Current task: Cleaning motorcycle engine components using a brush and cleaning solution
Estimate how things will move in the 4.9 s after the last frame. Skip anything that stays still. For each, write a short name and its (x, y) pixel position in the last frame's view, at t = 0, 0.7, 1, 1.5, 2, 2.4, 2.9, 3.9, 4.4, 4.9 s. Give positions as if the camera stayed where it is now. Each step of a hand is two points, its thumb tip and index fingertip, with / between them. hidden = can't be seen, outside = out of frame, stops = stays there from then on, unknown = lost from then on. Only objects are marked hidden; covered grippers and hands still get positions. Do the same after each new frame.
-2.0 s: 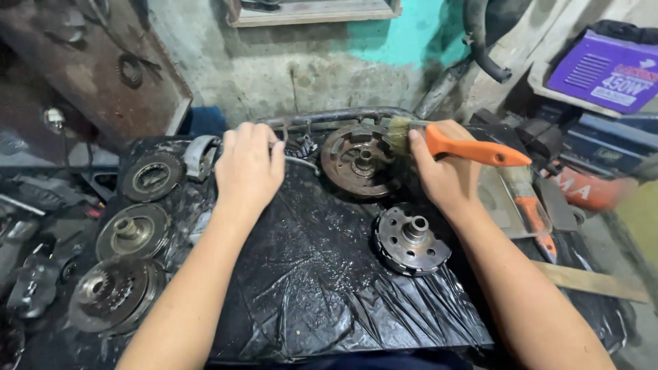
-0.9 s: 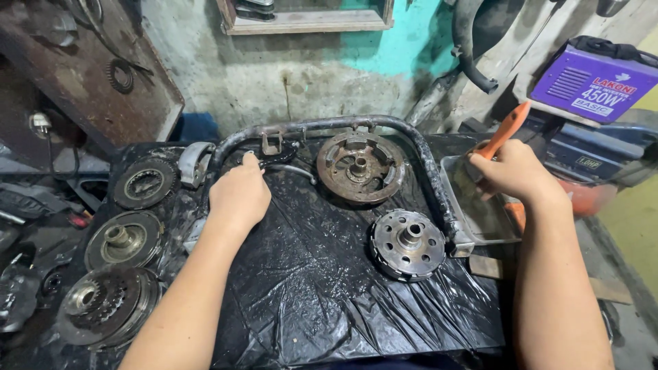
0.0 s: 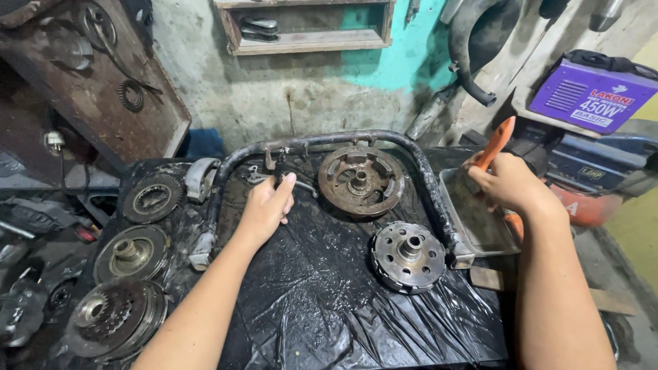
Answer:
orange-handled paintbrush: (487, 159) (524, 136) (514, 122) (534, 116) (525, 117) (557, 123) (480, 115) (360, 199) (356, 201) (354, 212)
black brake lever: (281, 175) (282, 178) (282, 177) (283, 176) (283, 177) (278, 172) (312, 191) (320, 209) stops
left hand: (292, 177)/(288, 198) (293, 175)/(288, 211) (293, 176)/(291, 200) (294, 177)/(293, 200) (295, 178)/(293, 199) (290, 175)/(294, 182) (309, 180)/(329, 183) (320, 195)/(338, 186) (317, 193)/(331, 175) (323, 194)/(340, 186)
right hand: (473, 172)/(471, 182) (482, 140)/(515, 135) (491, 136)/(491, 131) (511, 113)/(516, 147) (500, 117)/(506, 150) (529, 120)/(522, 145) (434, 121)/(432, 107) (341, 209)/(332, 192) (339, 200)/(332, 192) (346, 214)/(329, 193)

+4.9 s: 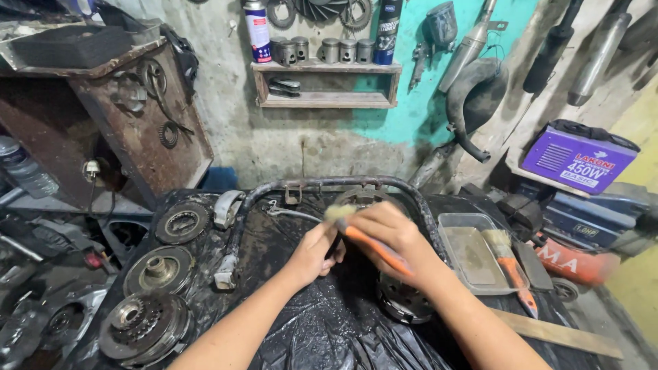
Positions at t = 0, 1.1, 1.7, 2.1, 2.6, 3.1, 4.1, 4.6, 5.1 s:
orange-handled paintbrush: (366, 241) (353, 253) (360, 254) (368, 243) (376, 237) (377, 239) (354, 259) (320, 284) (316, 275)
black brake lever: (334, 242) (334, 231) (335, 235) (332, 239) (335, 234) (333, 237) (329, 237) (313, 223) (291, 215)
left hand: (335, 230)/(350, 224) (310, 217)/(346, 221) (315, 219)/(351, 233) (313, 215)/(350, 224) (334, 227)/(347, 226) (334, 228)/(349, 232) (304, 217)/(347, 225) (278, 208)/(325, 213) (284, 205)/(298, 211)
right hand: (359, 242)/(346, 224) (343, 255)/(331, 245) (347, 255)/(331, 244) (355, 249)/(346, 235) (355, 235)/(354, 219) (356, 237)/(354, 222) (344, 256)/(338, 246) (309, 279)/(308, 250) (300, 265)/(296, 244)

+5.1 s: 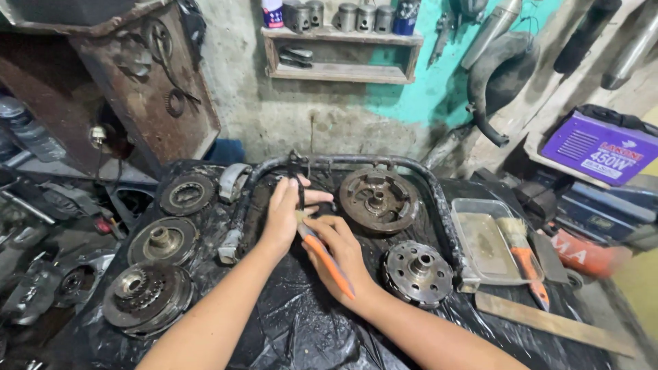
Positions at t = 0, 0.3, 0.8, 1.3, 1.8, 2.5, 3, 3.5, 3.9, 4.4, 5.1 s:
orange-handled paintbrush: (323, 254) (323, 256) (339, 244) (347, 248) (335, 253) (347, 245) (348, 244) (350, 245) (340, 248) (344, 245) (330, 249)
black brake lever: (299, 191) (297, 195) (303, 191) (316, 209) (306, 221) (296, 205) (302, 202) (302, 215) (303, 221) (301, 226) (295, 239)
left hand: (292, 180)/(306, 187) (288, 179)/(300, 181) (301, 181)/(302, 180) (313, 216)/(319, 201) (296, 210)/(308, 196) (309, 206)/(308, 201) (309, 205)/(321, 206) (305, 206)/(307, 225) (300, 203)/(302, 240) (309, 209)/(304, 236) (283, 196)/(321, 210)
right hand: (306, 243)/(304, 221) (307, 251)/(304, 235) (326, 234)/(326, 208) (337, 236)/(341, 207) (317, 242)/(315, 219) (334, 229)/(336, 203) (333, 231)/(335, 204) (335, 230)/(338, 204) (326, 234)/(327, 212) (332, 227)/(329, 206) (317, 240)/(310, 217)

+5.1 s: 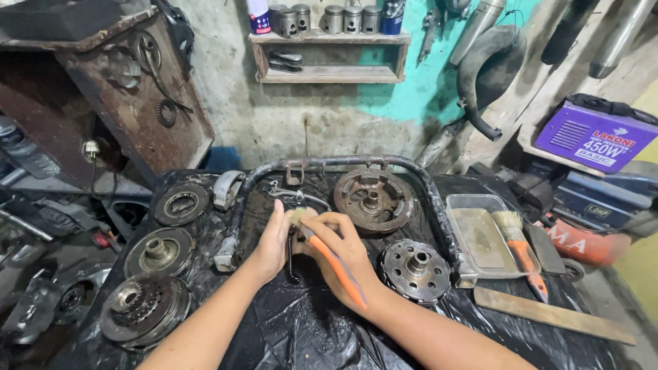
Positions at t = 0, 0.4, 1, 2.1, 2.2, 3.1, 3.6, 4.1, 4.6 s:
orange-handled paintbrush: (325, 253) (317, 271) (316, 272) (305, 285) (304, 288) (328, 257) stops
black brake lever: (291, 245) (290, 241) (293, 230) (286, 229) (285, 230) (300, 237) (308, 223) (305, 218) (304, 218)
left hand: (277, 202)/(316, 214) (302, 216)/(318, 218) (268, 202)/(316, 201) (272, 198)/(305, 189) (277, 200)/(303, 188) (302, 216)/(317, 192) (322, 239)/(320, 197) (310, 246)/(319, 192) (313, 236)/(319, 193)
right hand: (311, 244)/(304, 222) (299, 263)/(285, 245) (292, 272)/(280, 251) (282, 293)/(273, 284) (283, 299)/(275, 284) (316, 241)/(306, 219) (309, 246)/(305, 225) stops

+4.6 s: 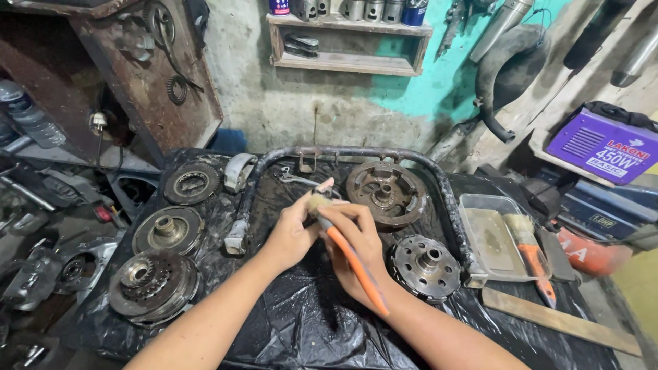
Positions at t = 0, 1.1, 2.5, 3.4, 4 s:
orange-handled paintbrush: (345, 249) (340, 244) (333, 249) (324, 253) (342, 239)
black brake lever: (319, 206) (318, 212) (314, 202) (300, 202) (312, 218)
left hand: (326, 224)/(336, 181) (294, 194)/(334, 195) (305, 193)/(318, 179) (289, 182)/(308, 167) (310, 192)/(327, 183)
right hand: (325, 233)/(321, 210) (329, 230)/(323, 209) (314, 234)/(306, 215) (306, 247)/(297, 225) (332, 224)/(328, 203)

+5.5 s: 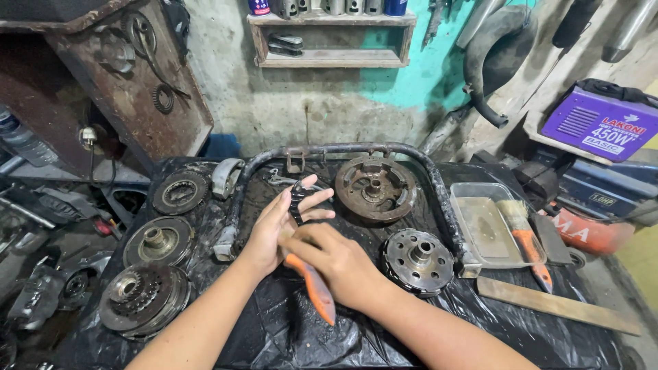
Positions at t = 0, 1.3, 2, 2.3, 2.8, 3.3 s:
orange-handled paintbrush: (304, 272) (317, 261) (418, 182) (416, 187) (413, 189) (409, 202)
black brake lever: (294, 211) (298, 196) (310, 183) (347, 186) (351, 185) (351, 204)
left hand: (287, 193)/(313, 179) (307, 210)/(314, 218) (309, 182)/(328, 209) (354, 203)/(359, 213) (352, 193)/(346, 214) (350, 190)/(349, 229)
right hand: (295, 262)/(281, 240) (304, 255)/(305, 238) (365, 181)/(371, 174) (381, 181)/(377, 161) (384, 180)/(381, 163) (387, 193)/(385, 177)

